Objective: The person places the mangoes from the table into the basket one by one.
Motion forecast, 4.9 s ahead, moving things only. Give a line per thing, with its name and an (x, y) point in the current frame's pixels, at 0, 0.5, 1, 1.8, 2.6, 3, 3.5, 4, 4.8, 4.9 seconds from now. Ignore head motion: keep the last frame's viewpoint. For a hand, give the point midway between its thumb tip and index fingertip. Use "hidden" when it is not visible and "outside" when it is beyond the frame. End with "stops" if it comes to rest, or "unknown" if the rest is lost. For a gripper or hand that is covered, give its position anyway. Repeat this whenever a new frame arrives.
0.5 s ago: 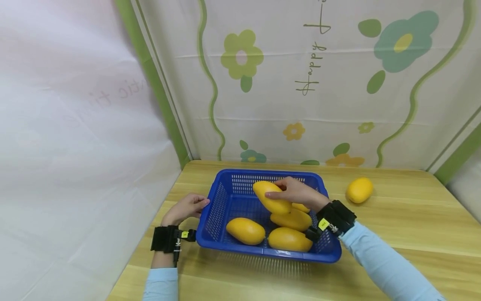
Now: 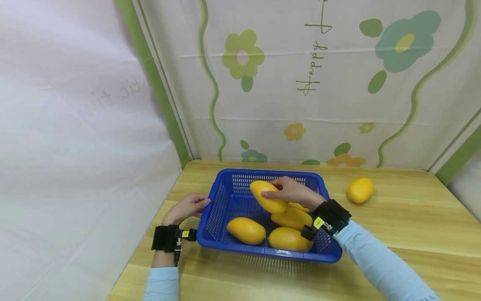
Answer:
yellow mango: (268, 196) (267, 196) (263, 197) (259, 199) (252, 204) (250, 212) (251, 216) stops
right hand: (265, 198) (263, 198) (258, 198) (255, 201) (247, 204) (244, 210) (244, 215) (246, 214) (260, 206) (262, 206)

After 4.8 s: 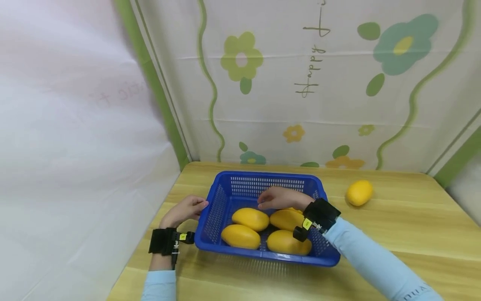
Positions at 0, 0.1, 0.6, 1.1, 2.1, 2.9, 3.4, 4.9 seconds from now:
right hand: (258, 208) (261, 209) (270, 197) (281, 194) (302, 188) (321, 185) (332, 183) (361, 180)

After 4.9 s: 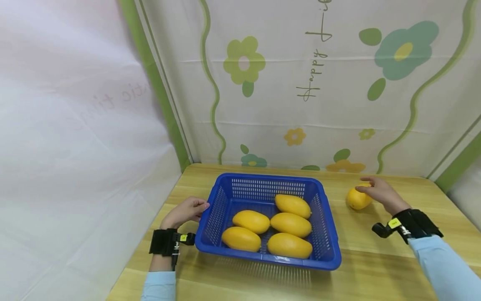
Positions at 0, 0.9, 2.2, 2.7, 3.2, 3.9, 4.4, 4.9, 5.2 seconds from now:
right hand: (362, 183) (369, 195) (357, 190) (357, 187) (357, 190) (359, 190) (360, 189) (358, 188) (356, 188)

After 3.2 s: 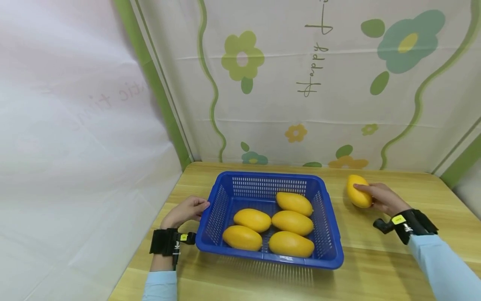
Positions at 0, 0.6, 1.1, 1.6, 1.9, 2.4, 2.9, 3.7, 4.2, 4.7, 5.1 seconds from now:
yellow mango: (359, 191) (362, 192) (363, 191) (362, 190) (359, 189) (356, 188) (351, 187) (344, 184) (340, 182) (335, 181) (330, 180)
right hand: (359, 188) (362, 187) (363, 187) (361, 186) (358, 185) (356, 183) (352, 183) (345, 179) (340, 177) (334, 177) (330, 176)

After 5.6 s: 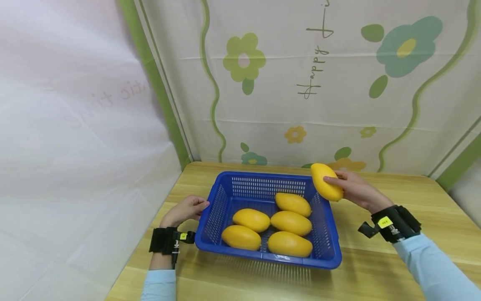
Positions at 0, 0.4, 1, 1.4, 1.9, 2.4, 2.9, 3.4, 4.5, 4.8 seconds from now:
yellow mango: (326, 181) (321, 182) (317, 183) (313, 183) (309, 184) (305, 185) (300, 184) (295, 185) (285, 187) (283, 187)
right hand: (326, 177) (321, 177) (315, 177) (311, 179) (307, 178) (302, 179) (297, 180) (292, 179) (282, 182) (280, 182)

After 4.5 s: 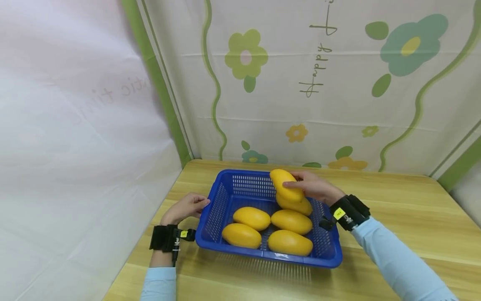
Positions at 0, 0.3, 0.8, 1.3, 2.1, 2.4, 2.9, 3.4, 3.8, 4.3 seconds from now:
yellow mango: (286, 186) (284, 186) (280, 186) (275, 188) (267, 191) (264, 192) (260, 195) (259, 197) stops
right hand: (284, 181) (281, 181) (277, 183) (272, 185) (263, 189) (261, 189) (257, 193) (257, 196) (256, 200) (257, 196)

